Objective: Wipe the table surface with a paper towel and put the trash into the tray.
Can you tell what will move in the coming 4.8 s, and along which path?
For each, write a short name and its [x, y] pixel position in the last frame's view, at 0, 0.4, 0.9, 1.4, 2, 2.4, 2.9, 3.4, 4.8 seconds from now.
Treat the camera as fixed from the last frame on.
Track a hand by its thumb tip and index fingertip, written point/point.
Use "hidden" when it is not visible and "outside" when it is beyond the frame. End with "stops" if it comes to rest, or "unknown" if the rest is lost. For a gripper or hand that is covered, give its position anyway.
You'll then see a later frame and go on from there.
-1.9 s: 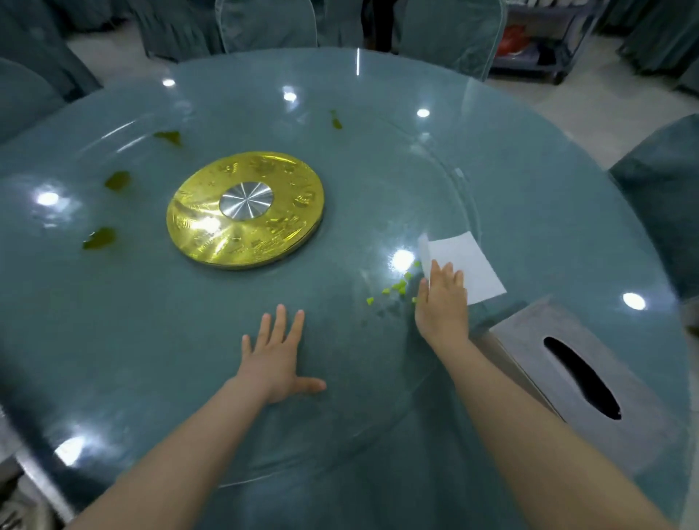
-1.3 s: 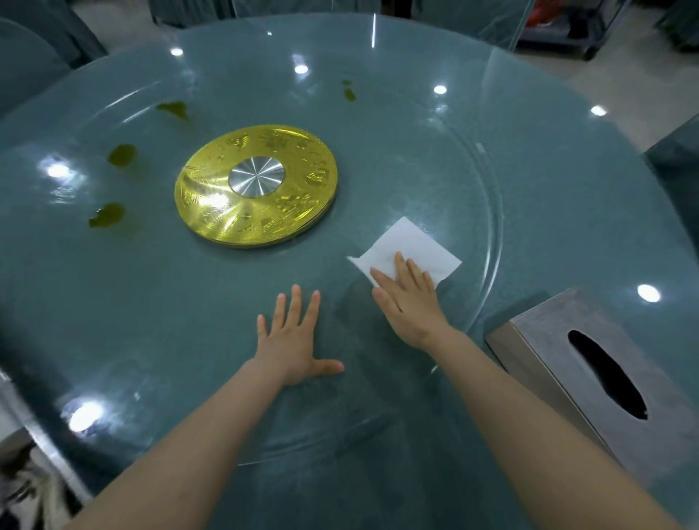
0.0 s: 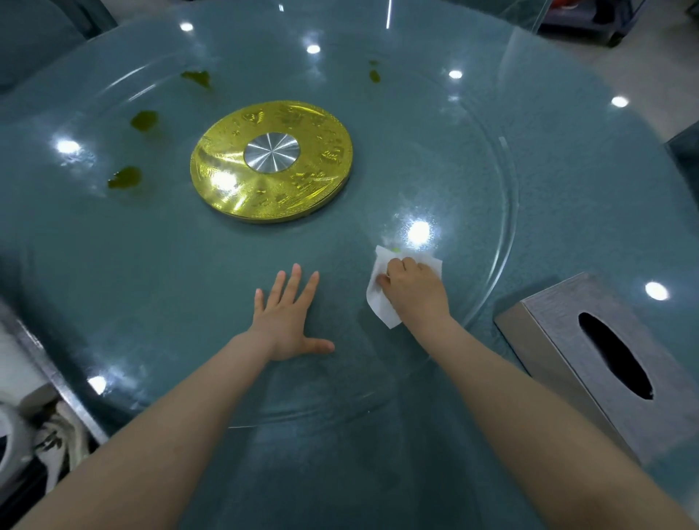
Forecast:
white paper towel: [393, 280] [394, 305] [379, 280] [339, 279] [340, 325] [148, 409] outside outside outside
left hand: [333, 347]/[314, 269] [306, 354]/[292, 278] [279, 351]/[267, 285] [255, 345]/[252, 287] [230, 343]/[222, 306] outside/[1, 385] outside outside outside
right hand: [387, 281]/[391, 277] [402, 277]/[413, 305] [399, 247]/[407, 275] [357, 291]/[344, 275] [355, 325]/[354, 323] [212, 374]/[225, 379] outside outside [183, 349]/[188, 330]

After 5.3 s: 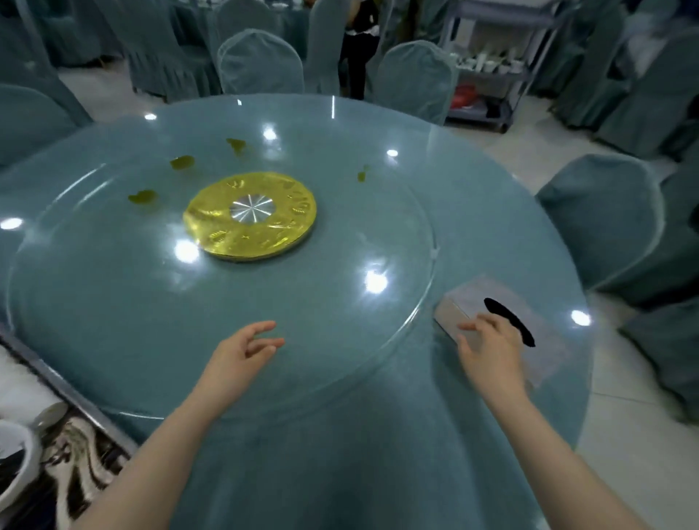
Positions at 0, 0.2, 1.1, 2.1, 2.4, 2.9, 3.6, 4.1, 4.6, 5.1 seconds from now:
white paper towel: hidden hidden hidden hidden [507, 321] [514, 308] [508, 307] [548, 291] [450, 284] [362, 297]
left hand: [271, 348]/[277, 326] [310, 346]/[314, 327] [358, 376]/[347, 320] [362, 382]/[345, 323] [363, 382]/[345, 322] [364, 380]/[348, 320] [351, 379]/[342, 325] [354, 378]/[345, 326] [323, 382]/[318, 335] [247, 374]/[248, 348]
right hand: [462, 342]/[461, 332] [515, 338]/[506, 331] [502, 322]/[502, 320] [493, 320]/[494, 328] [517, 325]/[519, 324] [538, 305]/[540, 306] [520, 329]/[518, 288] [575, 299]/[567, 271] [457, 308]/[458, 274] [369, 296]/[383, 273]

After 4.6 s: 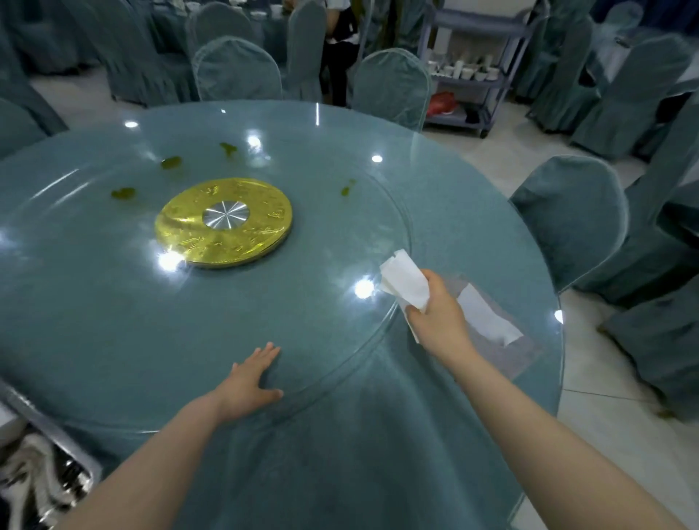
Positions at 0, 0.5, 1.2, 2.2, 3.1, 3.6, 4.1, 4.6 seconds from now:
white paper towel: [404, 282] [318, 300] [283, 353] [325, 292] [205, 352] [309, 288] [249, 327] [213, 362]
glass turntable with gold center: [226, 215] [219, 214] [216, 213] [209, 214] stops
left hand: [282, 389]/[278, 341] [201, 386]/[204, 358] [209, 369]/[205, 341] [216, 391]/[181, 338] [151, 402]/[137, 339] [163, 353]/[139, 321] [168, 374]/[147, 336] [167, 383]/[162, 341]
right hand: [411, 306]/[412, 272] [324, 298]/[339, 274] [295, 340]/[303, 314] [326, 307]/[344, 294] [251, 363]/[219, 362] [328, 315]/[311, 292] [272, 347]/[251, 332] [258, 387]/[223, 376]

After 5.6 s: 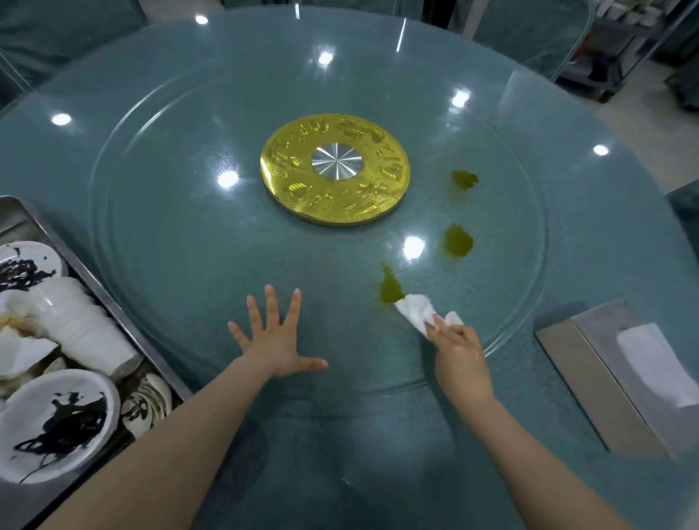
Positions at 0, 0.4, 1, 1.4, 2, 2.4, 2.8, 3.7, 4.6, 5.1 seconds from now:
white paper towel: [423, 314] [404, 298] [423, 287] [335, 294] [335, 252] [319, 306] [430, 293] [370, 272] [310, 266] [415, 275]
left hand: [330, 366]/[292, 287] [320, 368]/[287, 287] [298, 367]/[274, 284] [299, 368]/[275, 285] [291, 366]/[269, 283] [252, 357]/[245, 272] [268, 317]/[237, 255] [286, 332]/[243, 262] [294, 331]/[254, 268] [304, 349]/[257, 283]
right hand: [452, 360]/[430, 331] [412, 340]/[398, 312] [441, 328]/[421, 301] [349, 350]/[327, 316] [350, 285]/[331, 257] [357, 339]/[325, 319] [462, 338]/[434, 312] [389, 304]/[365, 284] [331, 303]/[307, 284] [444, 319]/[418, 300]

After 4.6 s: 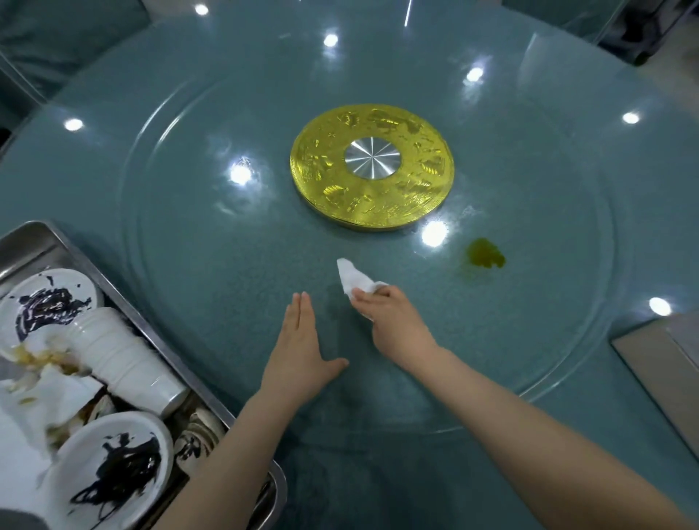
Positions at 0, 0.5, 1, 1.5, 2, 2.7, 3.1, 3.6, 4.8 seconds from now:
white paper towel: [357, 280] [473, 284] [450, 239] [403, 304] [445, 225] [360, 312] [378, 310] [350, 288] [414, 224]
left hand: [348, 355]/[300, 287] [360, 374]/[303, 302] [320, 373]/[279, 292] [283, 363]/[257, 278] [278, 359]/[255, 274] [280, 362]/[256, 275] [285, 363]/[260, 277] [239, 344]/[235, 254] [235, 286]/[205, 236]
right hand: [383, 320]/[356, 300] [511, 332]/[479, 313] [452, 279]/[437, 255] [452, 355]/[415, 332] [442, 261]/[431, 240] [399, 357]/[365, 337] [392, 352]/[384, 314] [382, 313]/[363, 305] [437, 257]/[415, 245]

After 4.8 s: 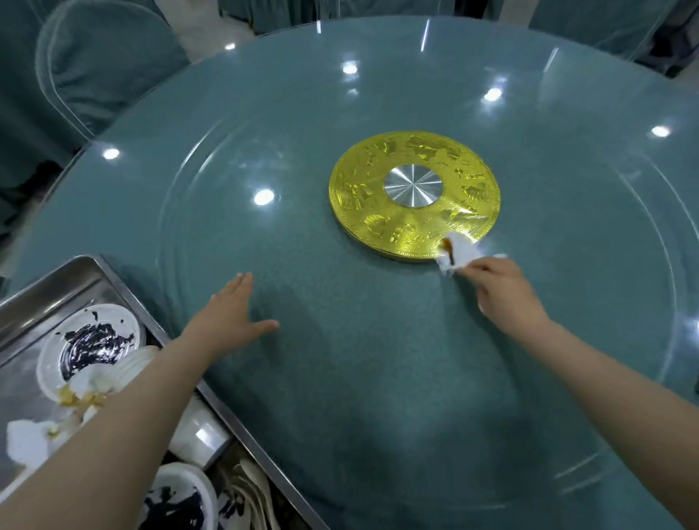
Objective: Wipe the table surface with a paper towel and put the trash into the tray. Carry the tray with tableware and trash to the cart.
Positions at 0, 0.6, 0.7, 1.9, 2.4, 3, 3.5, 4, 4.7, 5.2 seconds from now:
white paper towel: [461, 254] [346, 310] [367, 322] [375, 469] outside outside stops
metal tray with tableware: [98, 437] [98, 437] [98, 437] [98, 437] [98, 437] [98, 437] [151, 480] [134, 489] [396, 442] outside
left hand: [277, 322]/[246, 269] [314, 336]/[286, 289] [315, 339]/[287, 291] outside outside outside outside outside outside outside
right hand: [489, 290]/[463, 276] [377, 346]/[351, 336] [401, 356]/[373, 346] [390, 488]/[367, 456] outside [271, 524]/outside [269, 479]/[254, 426] [266, 508]/[247, 456] outside unknown

